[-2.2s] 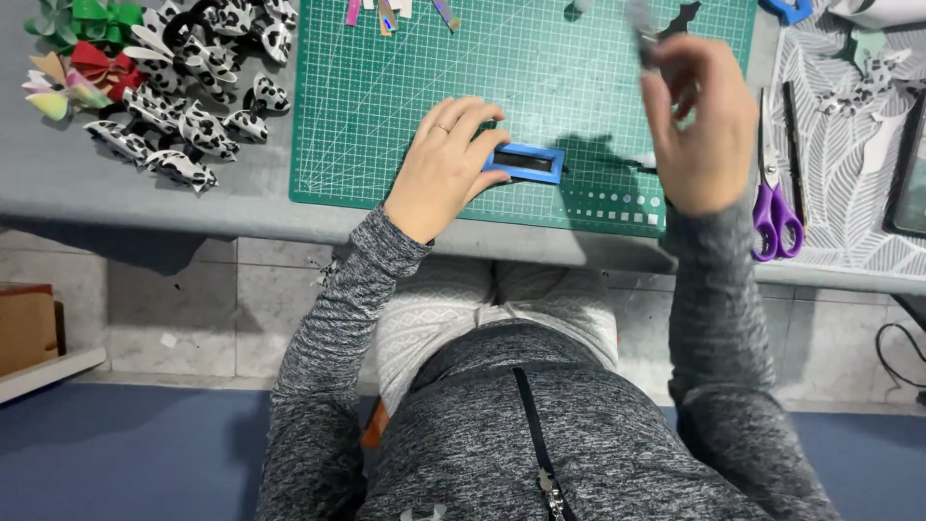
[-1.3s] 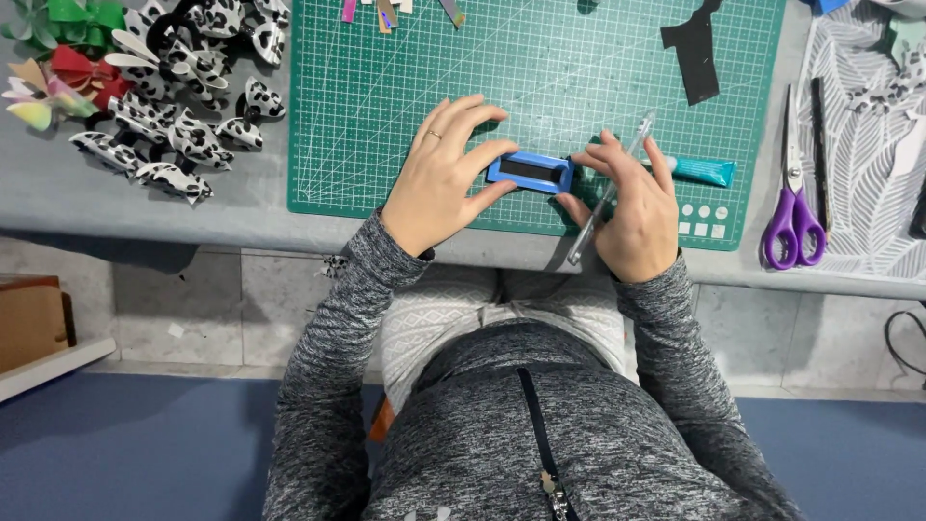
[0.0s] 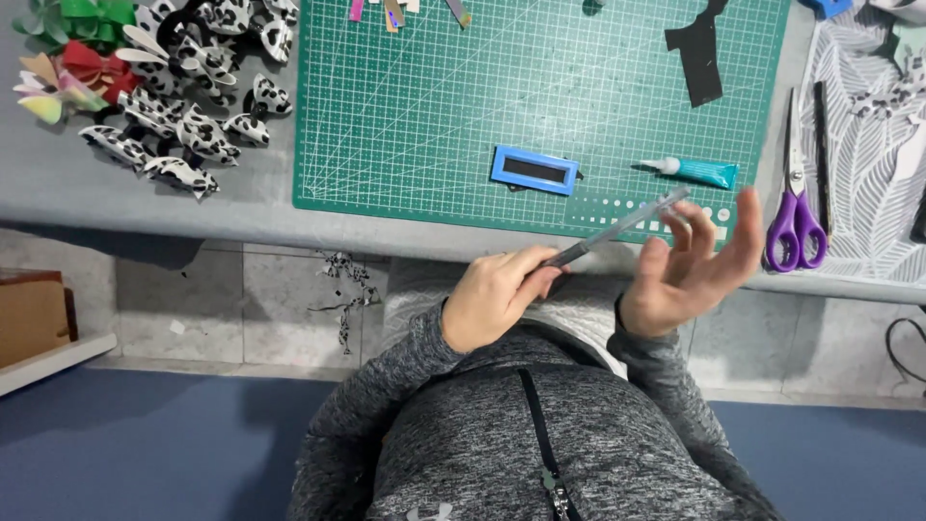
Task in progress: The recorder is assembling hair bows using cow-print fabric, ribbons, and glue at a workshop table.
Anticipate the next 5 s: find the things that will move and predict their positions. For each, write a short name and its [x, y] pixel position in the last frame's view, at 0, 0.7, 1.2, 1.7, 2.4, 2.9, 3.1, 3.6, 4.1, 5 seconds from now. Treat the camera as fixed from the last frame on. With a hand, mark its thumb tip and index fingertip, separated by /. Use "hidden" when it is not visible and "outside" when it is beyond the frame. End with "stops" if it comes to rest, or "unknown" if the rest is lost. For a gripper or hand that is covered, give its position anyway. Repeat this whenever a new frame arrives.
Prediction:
clear gel pen: [613, 232] [643, 244] [626, 268] [640, 263] [627, 260] [651, 263] [660, 272] [621, 214] [604, 207] [673, 243]
left hand: [556, 273]/[561, 262] [561, 286]/[558, 313] [531, 289]/[548, 275] [545, 288]/[550, 258] [543, 276]/[544, 246] [559, 299]/[563, 248] [526, 254]/[528, 222] [484, 197]/[466, 136] [516, 189]/[512, 146] [527, 192]/[520, 168]
right hand: [665, 233]/[719, 213] [645, 245]/[632, 235] [627, 258]/[624, 238] [601, 264]/[589, 248] [603, 264]/[589, 246] [631, 226]/[654, 225] [631, 216]/[652, 203] [569, 193]/[583, 156] [553, 195]/[563, 158] [635, 180]/[617, 155]

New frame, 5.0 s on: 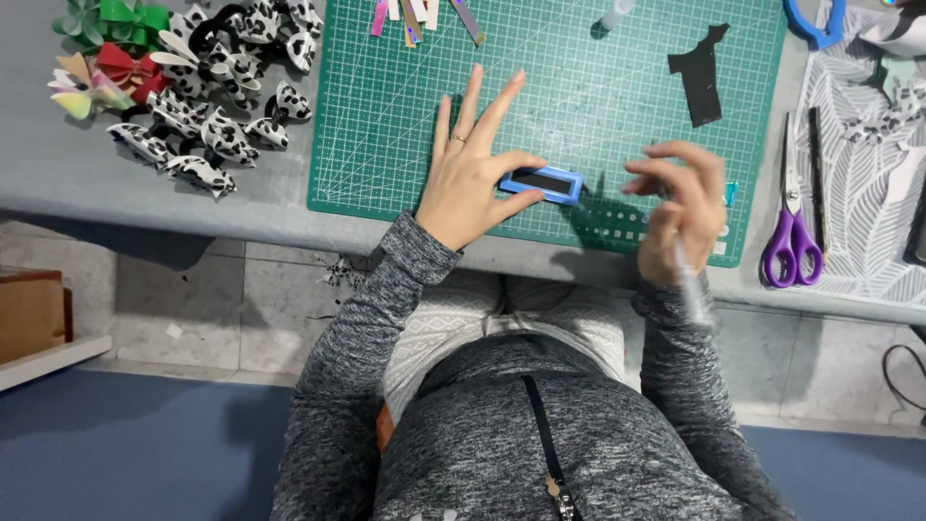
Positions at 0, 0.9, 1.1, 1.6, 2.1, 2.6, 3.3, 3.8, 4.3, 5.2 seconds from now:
clear gel pen: [681, 253] [661, 215] [654, 215] [600, 200] [674, 195] [637, 201] [604, 179] [665, 188] [661, 190] [692, 215]
right hand: [646, 191]/[628, 166] [602, 192]/[636, 191] [596, 192]/[628, 192] [538, 182]/[566, 177] [610, 178]/[640, 177] [574, 181]/[603, 181] [542, 172]/[572, 163] [596, 176]/[625, 178] [595, 175]/[624, 179] [625, 197]/[662, 195]

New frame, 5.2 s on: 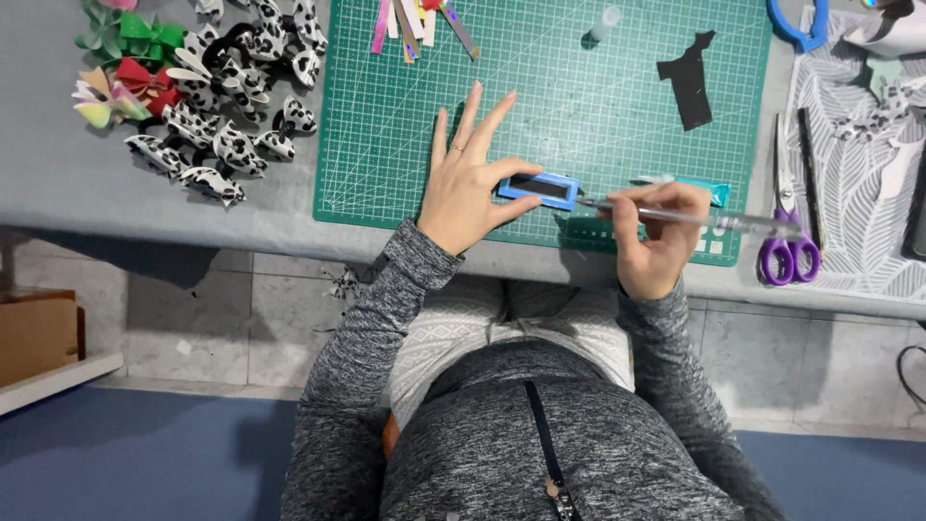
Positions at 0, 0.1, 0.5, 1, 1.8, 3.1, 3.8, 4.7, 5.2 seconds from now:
clear gel pen: [687, 216] [689, 226] [677, 228] [700, 226] [658, 237] [649, 103] stops
blue rectangular template: [537, 188] [537, 188] [537, 188] [540, 94] stops
black fabric piece with holes: [538, 188] [538, 188] [538, 188] [538, 188] [538, 188] [540, 184] [541, 178] [588, 171] [579, 168]
purple-handled scissors: [787, 220] [787, 220] [787, 220] [787, 220] [787, 220] [796, 213] [797, 212] [683, 179] [679, 185]
left hand: [537, 204]/[534, 179] [537, 204]/[534, 180] [537, 206]/[534, 176] [540, 112]/[528, 78] [543, 131]/[539, 57] [512, 205]/[521, 157] [525, 207]/[518, 163] [576, 225]/[574, 172] [566, 189]/[564, 184]
right hand: [621, 199]/[657, 196] [624, 207]/[660, 204] [613, 213]/[647, 206] [637, 201]/[671, 194] [626, 198]/[650, 182] [793, 237]/[811, 228] [784, 246]/[834, 227] [602, 202]/[635, 195] [614, 205]/[631, 198]

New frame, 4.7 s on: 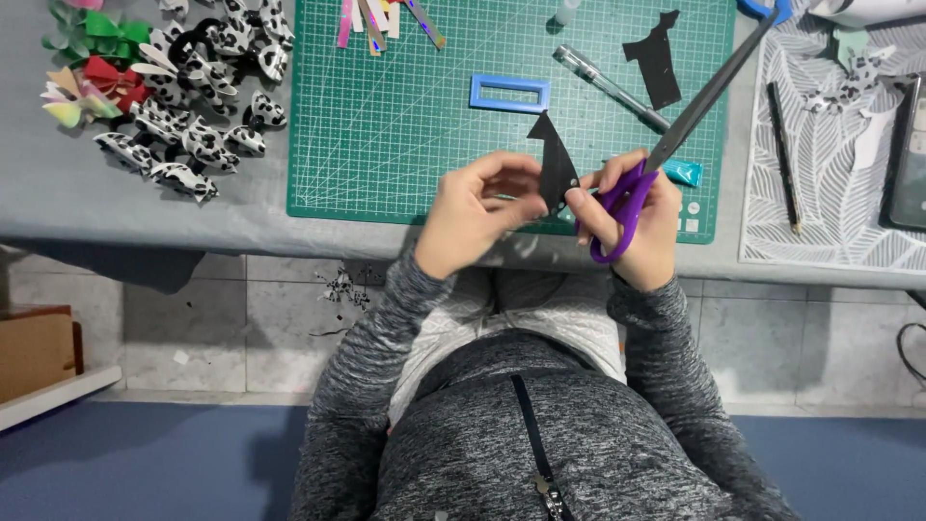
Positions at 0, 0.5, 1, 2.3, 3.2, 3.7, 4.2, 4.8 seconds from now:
purple-handled scissors: [648, 166] [643, 172] [561, 256] [563, 260] [565, 260] [566, 260] [561, 250] [564, 253]
left hand: [548, 219]/[542, 166] [535, 183]/[534, 178] [541, 171]/[536, 173] [544, 181]/[544, 182] [545, 181]/[542, 184] [549, 182]/[547, 172] stops
right hand: [573, 194]/[606, 185] [585, 196]/[602, 188] [542, 309]/[546, 279] [533, 307]/[551, 280] [530, 303]/[551, 281] [531, 299]/[551, 284] [528, 297]/[550, 271] [528, 293]/[553, 278]

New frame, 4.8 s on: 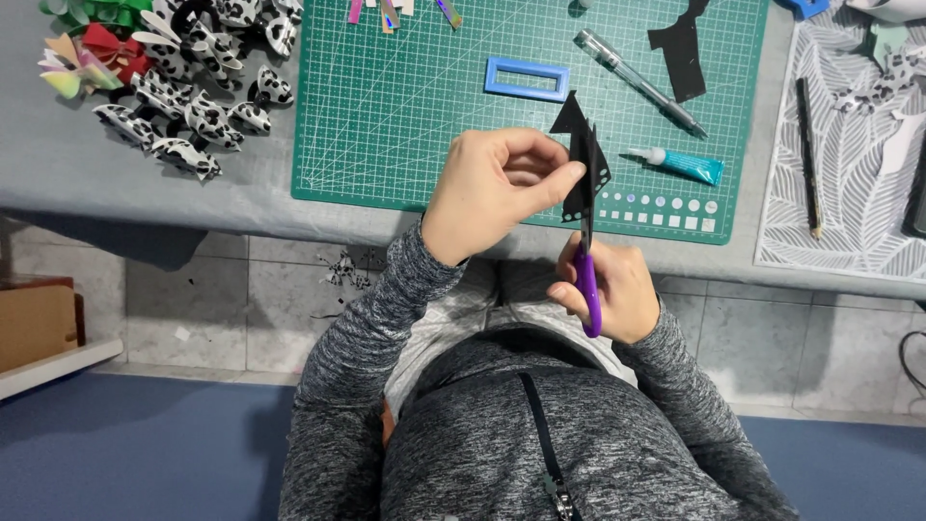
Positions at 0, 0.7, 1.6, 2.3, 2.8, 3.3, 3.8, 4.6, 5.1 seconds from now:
black fabric piece with holes: [583, 159] [583, 171] [584, 181] [563, 173] [578, 191] [578, 193] [579, 193] [575, 198] [572, 203]
purple-handled scissors: [586, 252] [584, 242] [588, 243] [611, 251] [608, 257] [602, 250] [601, 252] [602, 254] [639, 199]
left hand: [575, 170]/[567, 169] [577, 160]/[573, 149] [582, 172]/[574, 164] [565, 164]/[564, 167] [573, 192]/[575, 185] [573, 201]/[579, 187] [571, 201]/[575, 190] [571, 204]/[574, 193] [560, 222]/[564, 189]
right hand: [543, 290]/[569, 275] [543, 282]/[566, 261] [546, 276]/[571, 263] [588, 285]/[596, 281] [587, 309]/[601, 283] [579, 303]/[596, 277] [580, 306]/[596, 277] [573, 294]/[595, 285] [591, 227]/[593, 222]

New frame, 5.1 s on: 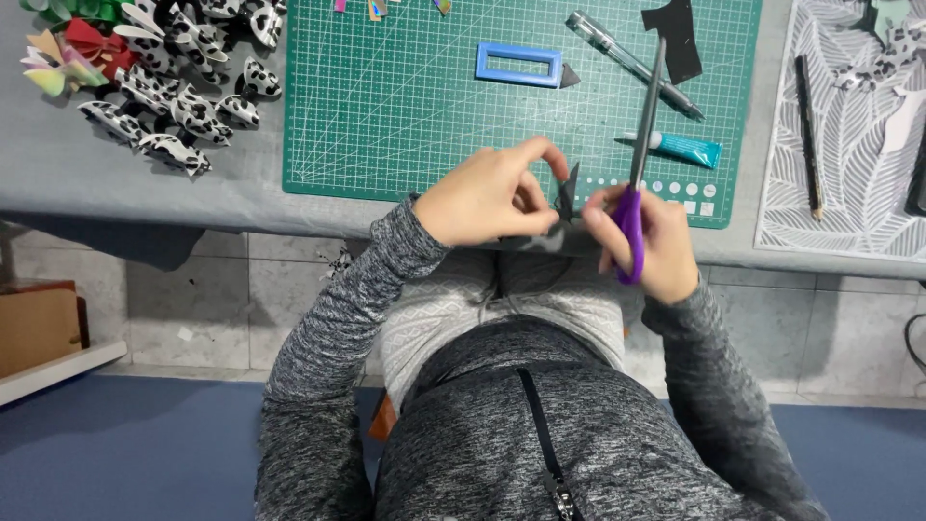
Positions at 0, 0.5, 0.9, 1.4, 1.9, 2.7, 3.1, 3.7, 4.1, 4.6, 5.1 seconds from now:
black fabric piece with holes: [566, 197] [557, 197] [560, 156] [555, 142] [565, 134] [571, 133] stops
purple-handled scissors: [634, 191] [611, 183] [640, 173] [620, 205] [571, 248] [573, 243] stops
left hand: [553, 216]/[557, 182] [558, 200]/[558, 143] [535, 164]/[556, 158] [552, 175]/[548, 168] [558, 174]/[555, 170] [561, 178]/[557, 171] [564, 177]/[562, 173] [565, 177]/[561, 170] [562, 160]/[558, 154] stops
right hand: [586, 220]/[588, 215] [570, 210]/[573, 208] [587, 185]/[586, 186] [588, 228]/[588, 223] [540, 291]/[554, 265] [537, 283]/[558, 264] stops

